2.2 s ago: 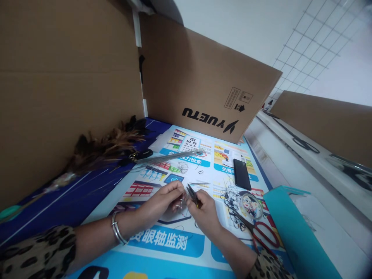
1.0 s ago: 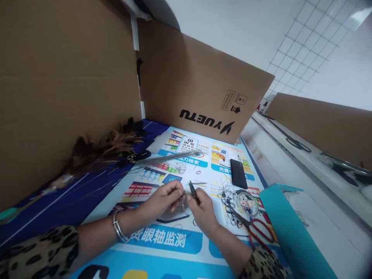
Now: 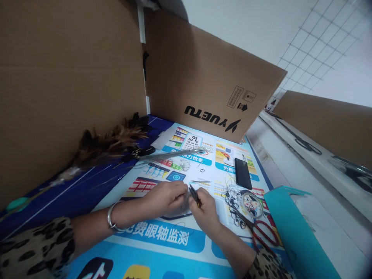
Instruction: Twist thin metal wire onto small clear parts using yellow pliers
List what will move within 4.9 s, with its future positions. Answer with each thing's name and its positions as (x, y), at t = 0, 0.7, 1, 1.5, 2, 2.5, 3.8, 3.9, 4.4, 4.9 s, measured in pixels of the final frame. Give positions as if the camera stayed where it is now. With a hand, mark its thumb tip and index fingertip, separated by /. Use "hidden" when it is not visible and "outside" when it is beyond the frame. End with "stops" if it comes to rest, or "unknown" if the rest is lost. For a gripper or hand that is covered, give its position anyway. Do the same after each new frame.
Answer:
yellow-handled pliers: (196, 197) (197, 196) (199, 195) (196, 194) (195, 195) (194, 184) (194, 175) stops
thin wire with clear parts: (186, 201) (184, 197) (185, 194) (182, 192) (180, 194) (183, 180) (186, 172) stops
left hand: (183, 196)/(181, 201) (186, 187)/(185, 193) (184, 182)/(183, 189) (182, 180)/(181, 186) (184, 181)/(184, 186) (186, 165)/(186, 172) (187, 163)/(191, 164) (187, 163)/(191, 164) (188, 169)/(187, 170) (188, 170)/(189, 168)
right hand: (194, 198)/(196, 205) (192, 197)/(197, 205) (196, 196)/(195, 199) (196, 197)/(196, 188) (193, 199)/(194, 196) (191, 188)/(198, 196) (192, 179)/(199, 188) stops

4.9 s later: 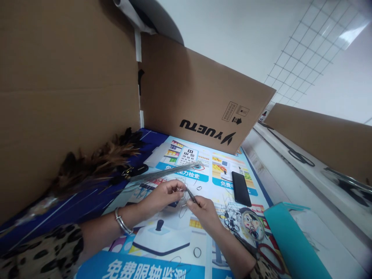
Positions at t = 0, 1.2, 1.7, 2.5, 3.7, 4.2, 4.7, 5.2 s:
thin wire with clear parts: (183, 198) (186, 205) (184, 208) (188, 206) (186, 205) (186, 209) (186, 208) (184, 204)
left hand: (184, 193)/(185, 191) (187, 202)/(185, 203) (185, 204)/(182, 206) (184, 207)/(184, 209) (188, 205)/(182, 202) (189, 203)/(185, 203) (189, 201)/(185, 202) (186, 200)/(183, 200)
right hand: (191, 202)/(195, 211) (192, 202)/(192, 204) (191, 203)/(192, 206) (193, 200)/(192, 202) (191, 203)/(192, 203) (191, 207)/(192, 208) (192, 202)/(192, 203) (190, 201)/(191, 203)

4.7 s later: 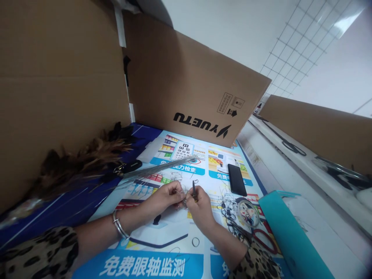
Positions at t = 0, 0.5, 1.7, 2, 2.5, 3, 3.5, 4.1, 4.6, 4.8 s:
left hand: (186, 194)/(181, 195) (183, 193)/(179, 193) (184, 196)/(182, 196) (183, 190)/(182, 194) (183, 190)/(181, 195) (182, 190)/(181, 196) (183, 187)/(181, 193) stops
right hand: (189, 195)/(189, 196) (187, 194)/(187, 196) (187, 199)/(189, 201) (187, 197)/(189, 201) (187, 197)/(190, 201) (187, 196)/(189, 200) (186, 196)/(188, 200) (194, 192)/(194, 187) (194, 195)/(198, 194) (194, 196)/(198, 195)

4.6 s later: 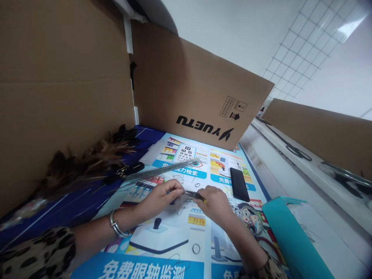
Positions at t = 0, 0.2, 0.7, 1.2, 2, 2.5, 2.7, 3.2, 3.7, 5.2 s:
right hand: (196, 199)/(200, 198) (195, 200)/(200, 199) (194, 201)/(200, 200) (192, 204)/(200, 206) (191, 202)/(198, 209) (190, 205)/(198, 211) (190, 204)/(197, 211) (190, 204)/(197, 208) (190, 204)/(197, 210) (191, 200)/(199, 206)

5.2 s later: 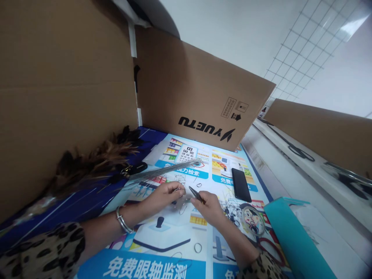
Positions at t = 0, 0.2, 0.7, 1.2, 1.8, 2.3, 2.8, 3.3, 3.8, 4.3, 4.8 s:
left hand: (185, 191)/(184, 197) (183, 191)/(185, 196) (181, 194)/(185, 199) (183, 193)/(186, 198) (186, 202)/(185, 210) (186, 200)/(186, 205) (184, 196)/(183, 202) (185, 196)/(184, 204) (185, 197)/(183, 205) (184, 190)/(183, 198) (183, 188)/(184, 195)

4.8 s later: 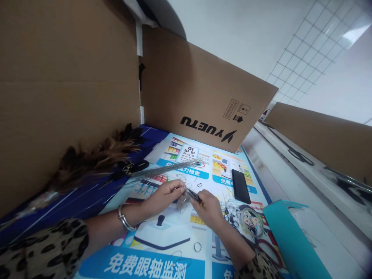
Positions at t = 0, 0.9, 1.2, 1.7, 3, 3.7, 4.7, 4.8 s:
right hand: (193, 199)/(199, 204) (192, 200)/(198, 205) (193, 199)/(199, 205) (196, 196)/(201, 204) (189, 203)/(190, 206) (187, 206)/(188, 205) (190, 201)/(191, 203) (191, 200)/(192, 202)

